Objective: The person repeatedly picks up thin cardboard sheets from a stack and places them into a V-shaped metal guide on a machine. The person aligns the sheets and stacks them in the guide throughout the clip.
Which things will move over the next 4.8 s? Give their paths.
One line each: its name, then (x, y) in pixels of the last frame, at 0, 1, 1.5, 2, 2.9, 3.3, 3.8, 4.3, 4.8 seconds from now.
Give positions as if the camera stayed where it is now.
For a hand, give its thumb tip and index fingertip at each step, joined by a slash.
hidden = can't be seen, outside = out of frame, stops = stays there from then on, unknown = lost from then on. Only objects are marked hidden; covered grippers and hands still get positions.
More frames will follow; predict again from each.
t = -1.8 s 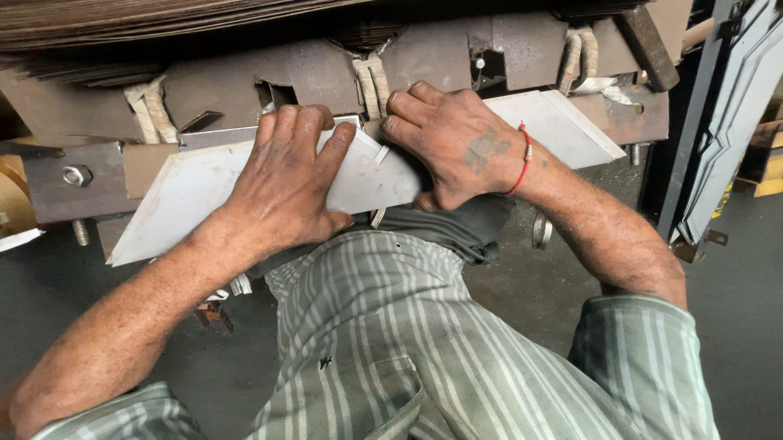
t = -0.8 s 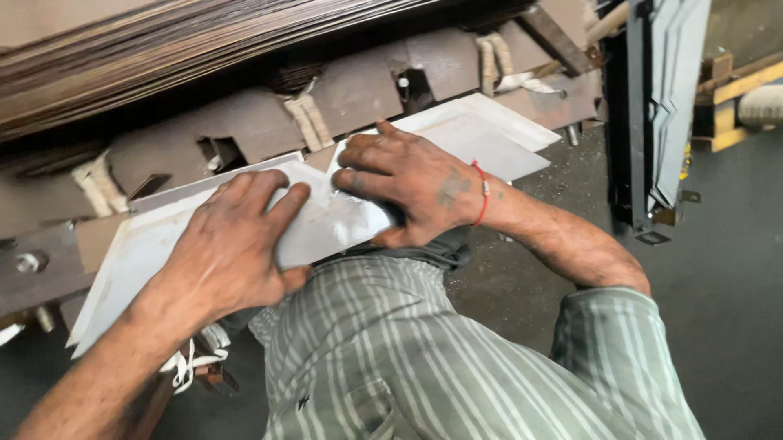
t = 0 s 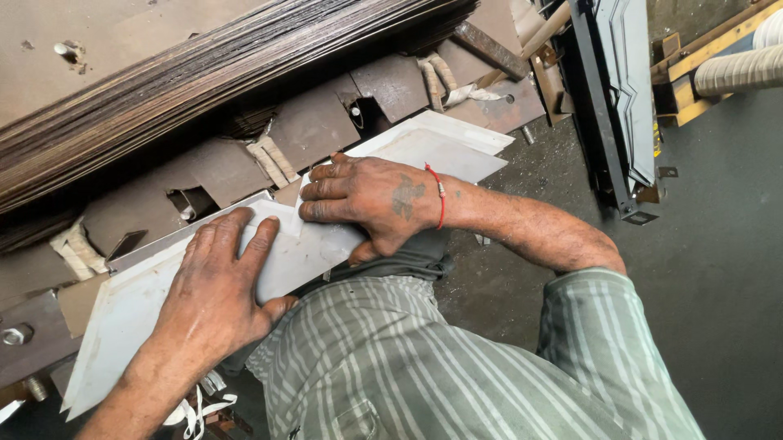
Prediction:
grey V-notched sheet: (306, 251) (313, 230) (352, 186) (336, 229) (312, 248) (299, 242) (316, 265) stops
left hand: (289, 305)/(273, 218) (304, 269)/(282, 209) (336, 224)/(313, 186) (317, 266)/(298, 218) (229, 261)/(248, 223) (261, 278)/(261, 249) (288, 321)/(285, 244) (275, 299)/(283, 240) (271, 304)/(276, 241)
right hand: (362, 264)/(303, 212) (355, 239)/(303, 190) (389, 192)/(331, 138) (383, 229)/(320, 184) (442, 193)/(411, 157) (396, 237)/(357, 196) (368, 269)/(309, 222) (369, 269)/(309, 222) (363, 262)/(310, 221)

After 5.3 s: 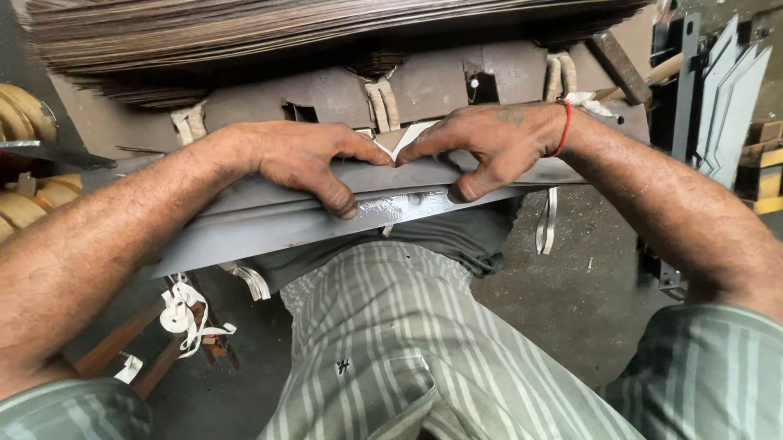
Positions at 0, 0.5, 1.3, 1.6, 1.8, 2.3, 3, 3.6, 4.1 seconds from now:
grey V-notched sheet: (394, 181) (405, 174) (364, 154) (388, 119) (401, 107) (438, 75) (533, 28) (579, 21) (623, 12)
left hand: (351, 221)/(394, 163) (352, 240)/(398, 172) (340, 196)/(354, 182) (383, 145)/(370, 79) (350, 122)/(324, 84) (384, 110)/(379, 59) (495, 29)/outside (567, 5)/outside outside
right hand: (469, 196)/(401, 160) (466, 207)/(404, 157) (415, 168)/(408, 88) (411, 150)/(420, 64) (461, 117)/(469, 55) (616, 70)/(621, 60) (605, 38)/(625, 34) (595, 35)/(619, 41) (591, 34)/(626, 24)

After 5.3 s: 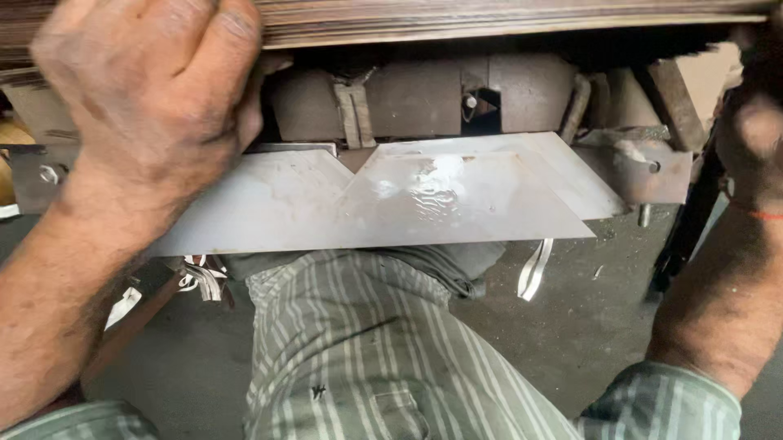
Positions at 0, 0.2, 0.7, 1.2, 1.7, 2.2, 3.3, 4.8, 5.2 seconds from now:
grey V-notched sheet: (343, 42) (341, 46) (333, 57) (321, 47) (321, 44) (325, 40) (328, 46) hidden hidden
grey V-notched sheet: (345, 226) (345, 226) (345, 226) (345, 226) (345, 226) (345, 226) (345, 226) (345, 226) (363, 203)
thin metal knife: hidden hidden hidden (664, 133) (581, 186) (471, 70) (735, 15) (657, 125) hidden
left hand: (234, 71)/(243, 26) (249, 54)/(249, 39) (239, 60)/(246, 40) (248, 53)/(256, 31) (253, 51)/(244, 69) (258, 47)/(250, 79) (222, 61)/(230, 46) (238, 152)/(218, 110) (319, 238)/(336, 167)

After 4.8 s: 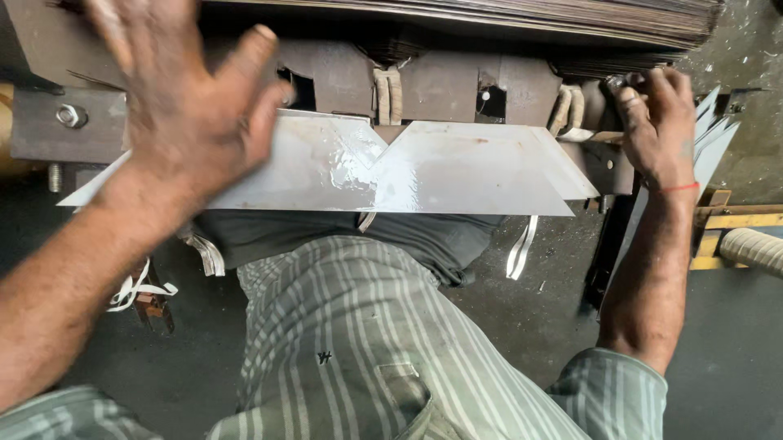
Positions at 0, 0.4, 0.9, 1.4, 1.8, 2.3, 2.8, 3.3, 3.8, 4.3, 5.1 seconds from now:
grey V-notched sheet: (373, 189) (374, 188) (374, 186) (382, 186) (392, 184) (383, 251) (334, 134) (206, 59) outside outside outside
left hand: (274, 123)/(266, 79) (333, 218)/(362, 148) (333, 203)/(361, 148) (335, 191)/(371, 141) (344, 187)/(375, 144) (333, 285)/(361, 196) (286, 169)/(293, 128) (48, 82)/(56, 73) outside (85, 129)/outside (87, 118)/(34, 25)
right hand: (624, 83)/(651, 68) (416, 220)/(393, 134) (427, 213)/(405, 135) (426, 213)/(403, 125) (428, 216)/(415, 132) (439, 274)/(410, 189) (471, 137)/(450, 113) (419, 89)/(408, 69) (216, 4)/outside outside outside

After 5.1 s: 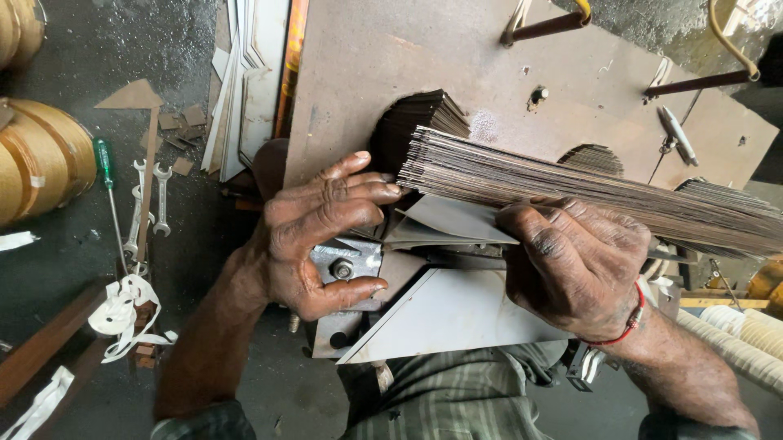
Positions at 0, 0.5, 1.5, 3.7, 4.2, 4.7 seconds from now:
grey V-notched sheet: (483, 224) (468, 233) (469, 234) (669, 258) (591, 221) (627, 242)
left hand: (377, 281)/(378, 215) (369, 280)/(341, 247) (386, 268)/(350, 208) (614, 272)/(640, 249) (558, 232)/(595, 227) (584, 232)/(604, 237)
right hand: (527, 230)/(510, 205) (518, 241)/(498, 218) (525, 228)/(505, 197) unknown

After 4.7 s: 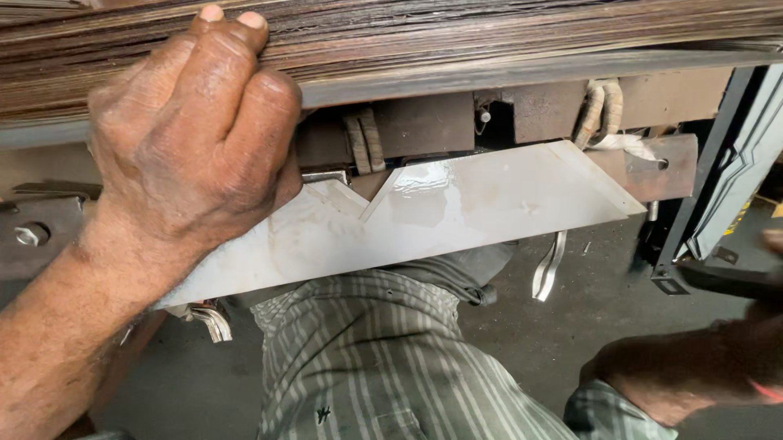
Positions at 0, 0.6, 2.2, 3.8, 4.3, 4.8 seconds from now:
grey V-notched sheet: (367, 88) (355, 94) (332, 77) hidden hidden hidden
thin metal knife: (734, 281) (492, 119) hidden hidden hidden hidden
left hand: (241, 97)/(249, 96) (272, 73)/(274, 117) (35, 121)/(22, 104) unknown
right hand: (709, 225)/(749, 206) (516, 127)/(483, 83) (636, 72)/(642, 66) (589, 79)/(598, 89) (522, 138)/(556, 88) (417, 263)/(382, 157)

